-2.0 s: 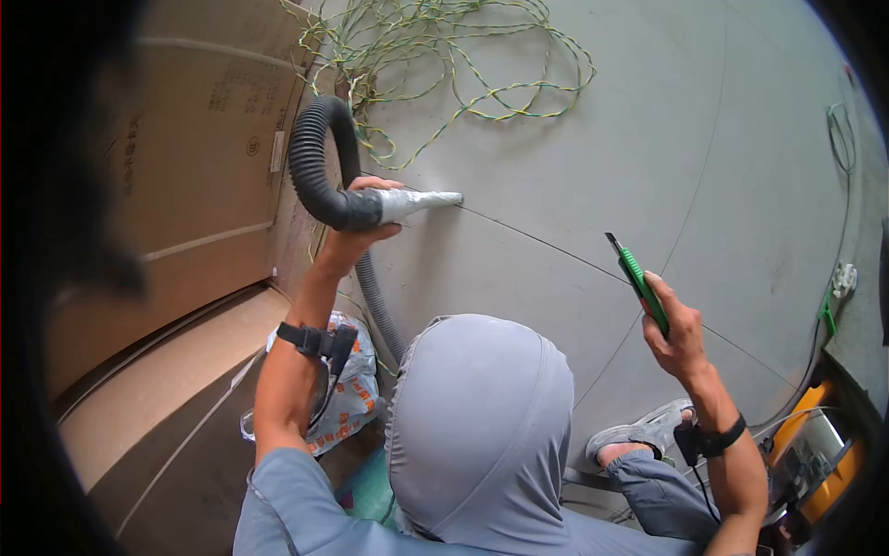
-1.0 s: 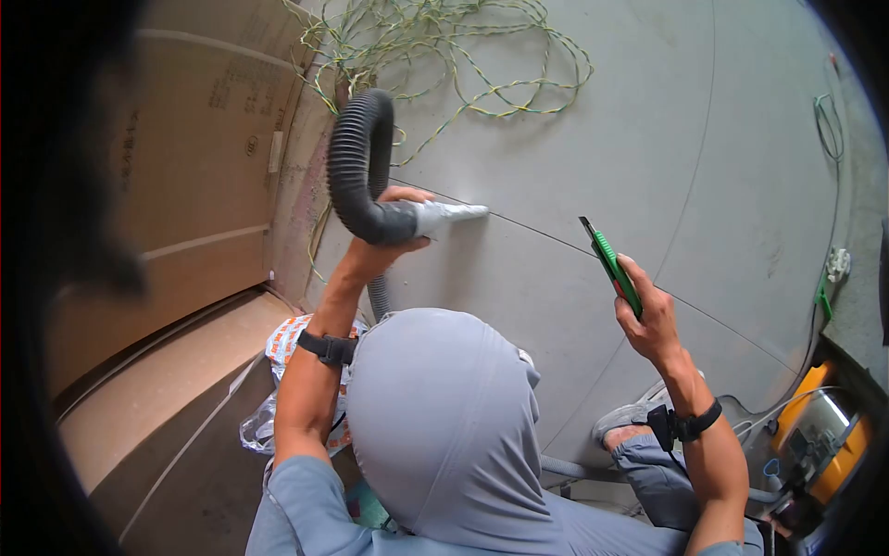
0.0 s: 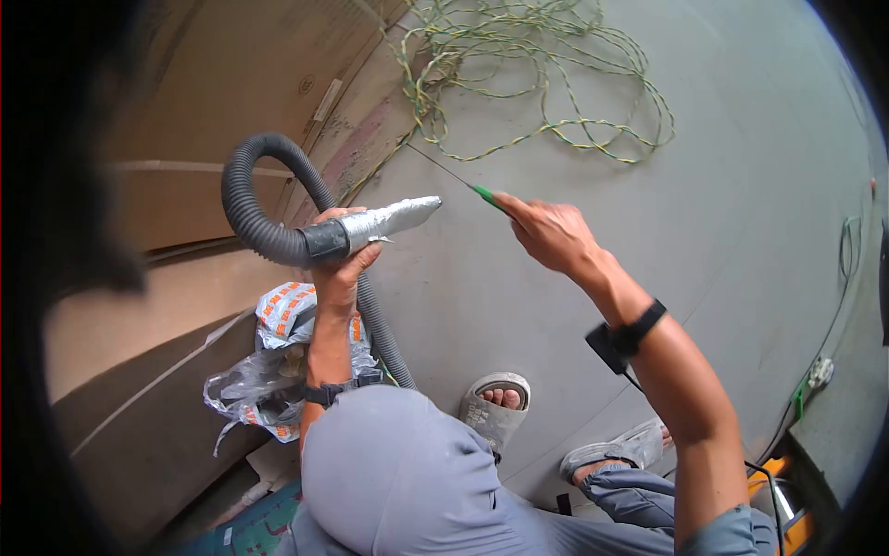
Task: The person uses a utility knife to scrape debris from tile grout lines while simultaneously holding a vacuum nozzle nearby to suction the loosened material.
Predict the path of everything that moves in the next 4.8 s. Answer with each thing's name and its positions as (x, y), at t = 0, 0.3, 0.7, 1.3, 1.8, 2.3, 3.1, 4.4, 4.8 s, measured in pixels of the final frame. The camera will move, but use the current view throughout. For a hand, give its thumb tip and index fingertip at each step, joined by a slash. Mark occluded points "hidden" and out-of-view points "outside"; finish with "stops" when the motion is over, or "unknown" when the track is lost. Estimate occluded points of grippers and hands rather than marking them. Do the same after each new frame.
vacuum hose with taped nozzle: (361, 229) (335, 227) (361, 210) (367, 181) (384, 149) (409, 163) (549, 273) (546, 245) (603, 294)
green utility knife: (493, 200) (439, 163) (563, 257) (520, 222) (562, 256) (548, 248) (691, 376) (642, 330) (664, 344)
left hand: (382, 247)/(351, 212) (354, 243)/(321, 204) (368, 224)/(343, 186) (375, 168)/(346, 155) (393, 137)/(368, 130) (418, 151)/(387, 139) (562, 268)/(542, 250) (557, 240)/(531, 220) (614, 297)/(597, 272)
right hand: (523, 221)/(501, 199) (463, 176)/(444, 160) (603, 282)/(573, 257) (560, 249)/(532, 224) (600, 285)/(570, 255) (584, 274)/(556, 246) (710, 400)/(697, 377) (661, 352)/(645, 329) (684, 364)/(666, 343)

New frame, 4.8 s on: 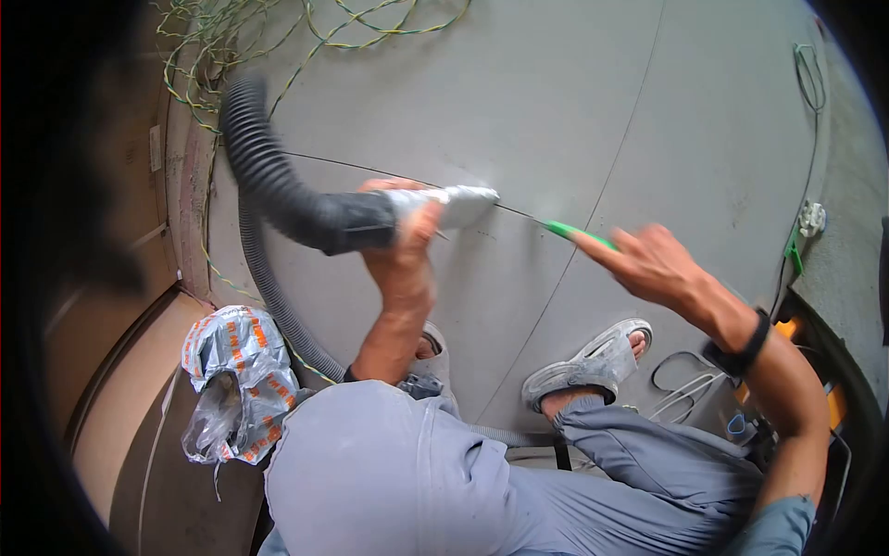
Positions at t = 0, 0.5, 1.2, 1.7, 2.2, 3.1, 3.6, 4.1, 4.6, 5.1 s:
vacuum hose with taped nozzle: (417, 210) (338, 181) (465, 236) (406, 206) (423, 178) (503, 201) (585, 240) (653, 296) (693, 316) (705, 346)
green utility knife: (576, 235) (503, 210) (613, 276) (625, 283) (617, 279) (670, 280) (719, 374) (675, 423) (676, 434) (667, 447)
left hand: (435, 207)/(399, 185) (341, 167)/(307, 163) (483, 248)/(471, 208) (434, 218)/(415, 179) (452, 194)/(438, 154) (522, 220)/(519, 180) (587, 259)/(599, 227) (655, 314)/(673, 289) (687, 330)/(704, 310) (696, 355)/(707, 345)
right hand: (616, 254)/(577, 234) (547, 227)/(504, 205) (651, 313)/(627, 276) (648, 318)/(636, 288) (640, 302)/(621, 278) (688, 304)/(666, 282) (720, 410)/(727, 384) (667, 457)/(681, 435) (656, 458)/(682, 445) (649, 465)/(669, 457)

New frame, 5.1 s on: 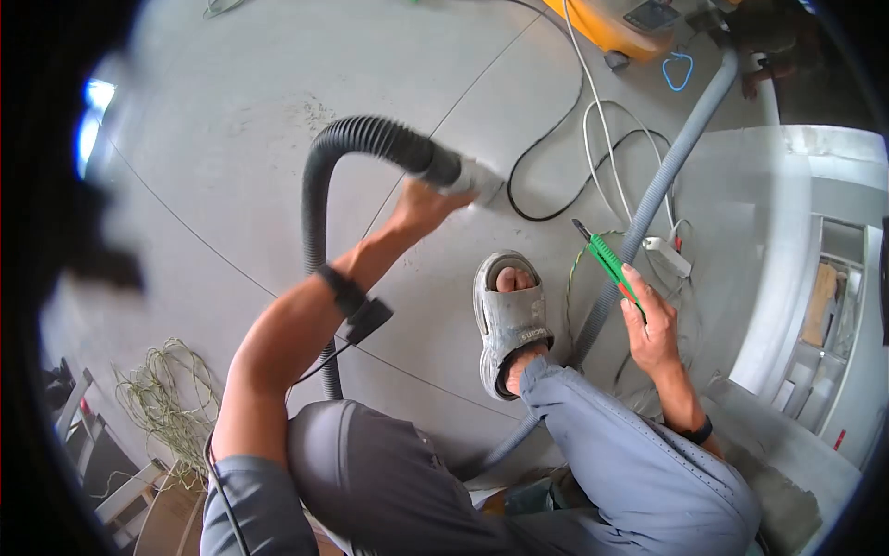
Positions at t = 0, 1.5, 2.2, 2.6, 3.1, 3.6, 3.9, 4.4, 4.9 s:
vacuum hose with taped nozzle: (465, 175) (209, 261) (407, 94) (329, 81) (395, 45) (359, 4) (380, 14) (158, 227) (176, 317)
green utility knife: (610, 264) (557, 216) (534, 61) stops
left hand: (474, 192)/(467, 168) (220, 260)/(206, 251) (428, 95)/(401, 87) (348, 79)/(321, 76) (411, 47)/(391, 37) outside (404, 8)/(386, 11) (166, 217)/(156, 222) (187, 306)/(174, 309)
right hand: (627, 301)/(627, 267) (581, 253)/(575, 214) (535, 76)/(539, 80) (534, 74)/(539, 80) (536, 73)/(542, 78) (540, 70)/(543, 78) (540, 69)/(543, 76) (542, 81)/(543, 78) (543, 75)/(544, 73)

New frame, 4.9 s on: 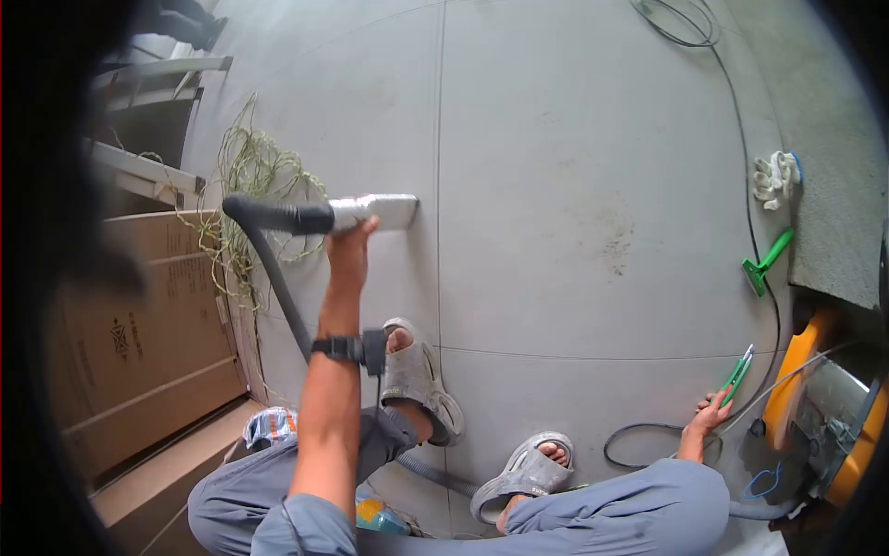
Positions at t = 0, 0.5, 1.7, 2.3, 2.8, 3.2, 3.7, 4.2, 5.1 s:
vacuum hose with taped nozzle: (354, 213) (395, 311) (294, 213) (311, 181) (345, 167) (373, 202) (363, 183) (394, 194) (385, 172)
green utility knife: (736, 377) (709, 367) (496, 305) (455, 212) (437, 202) (434, 375) (436, 237) (452, 374) (441, 262)
left hand: (374, 221)/(359, 202) (421, 316)/(399, 294) (319, 210)/(309, 204) (333, 205)/(325, 176) (359, 178)/(357, 165) (381, 216)/(383, 200) (379, 204)/(376, 183) (404, 208)/(396, 181) (395, 189)/(393, 165)
right hand: (725, 390)/(727, 384) (696, 384)/(699, 378) (511, 321)/(509, 316) (468, 227)/(466, 204) (441, 236)/(447, 201) (435, 415)/(439, 375) (446, 280)/(444, 241) (456, 413)/(455, 374) (449, 297)/(451, 262)

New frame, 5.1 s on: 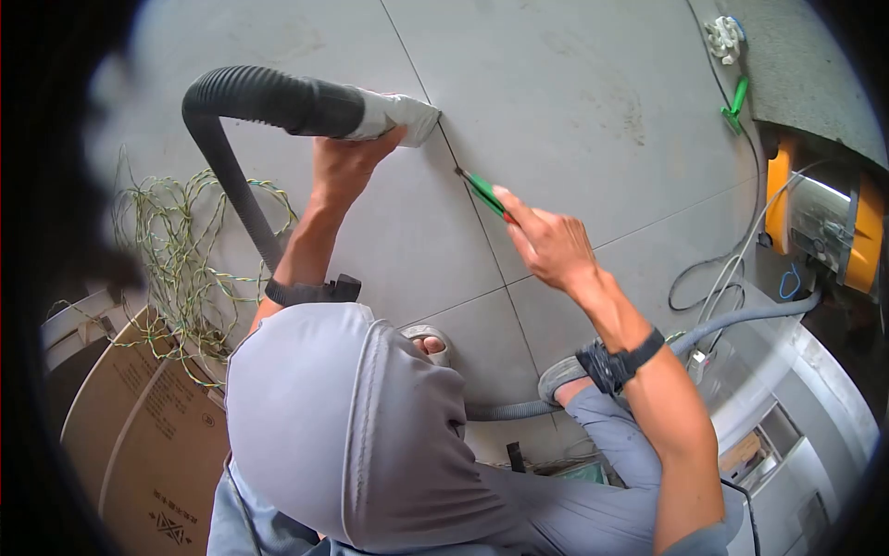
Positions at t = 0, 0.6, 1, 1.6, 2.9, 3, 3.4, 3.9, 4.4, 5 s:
vacuum hose with taped nozzle: (378, 115) (422, 177) (427, 130) (437, 236) outside outside outside outside outside (372, 52)
green utility knife: (489, 196) (538, 330) (562, 260) (546, 189) outside outside (426, 81) (538, 16) outside outside
left hand: (403, 131)/(386, 102) (440, 196)/(423, 156) (447, 157)/(433, 122) (444, 252)/(437, 223) outside outside outside outside outside (384, 54)/(369, 38)
right hand: (518, 229)/(503, 191) (574, 354)/(548, 325) (589, 292)/(572, 256) (564, 220)/(559, 176) outside outside (459, 125)/(441, 85) (617, 43)/(548, 10) outside outside

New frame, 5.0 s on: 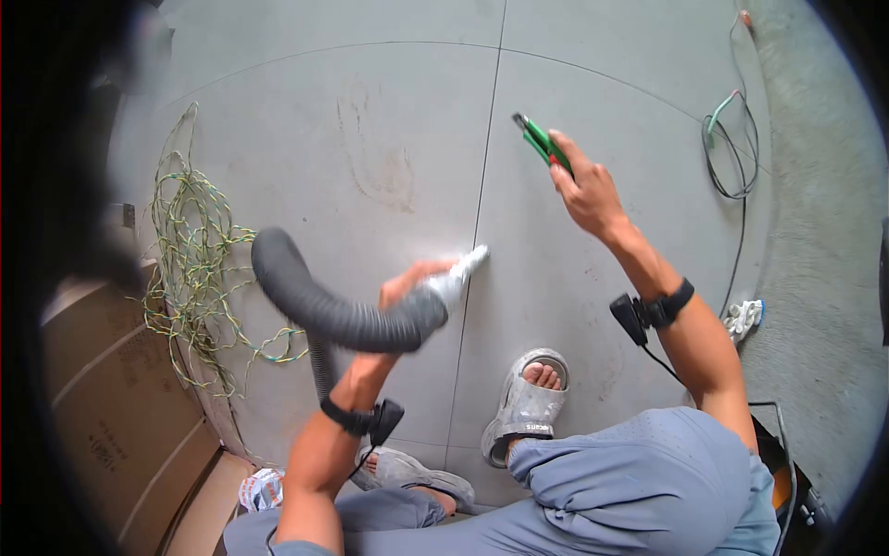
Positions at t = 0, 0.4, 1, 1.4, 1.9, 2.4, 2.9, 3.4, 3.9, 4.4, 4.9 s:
vacuum hose with taped nozzle: (444, 288) (436, 398) (462, 278) (476, 103) (435, 275) (425, 157) (329, 151) (321, 206) (319, 226) (303, 224) (316, 216)
green utility knife: (543, 145) (512, 47) (526, 176) (544, 220) (551, 146) (525, 67) (505, 149) (504, 239) (481, 338) (493, 317) (527, 180)
left hand: (452, 296)/(449, 270) (439, 398)/(440, 372) (461, 285)/(465, 256) (490, 112)/(469, 101) (453, 273)/(430, 248) (448, 168)/(422, 149) (368, 150)/(339, 142) (361, 214)/(339, 201) (351, 240)/(332, 226) (340, 231)/(322, 216) (352, 223)/(328, 209)
right hand: (555, 168)/(552, 135) (521, 65)/(519, 47) (539, 204)/(539, 170) (554, 246)/(556, 208) (526, 179)/(549, 136) (513, 77)/(517, 49) (508, 152)/(498, 133) (506, 238)/(493, 221) (490, 346)/(475, 333) (482, 341)/(482, 317) (512, 192)/(518, 159)

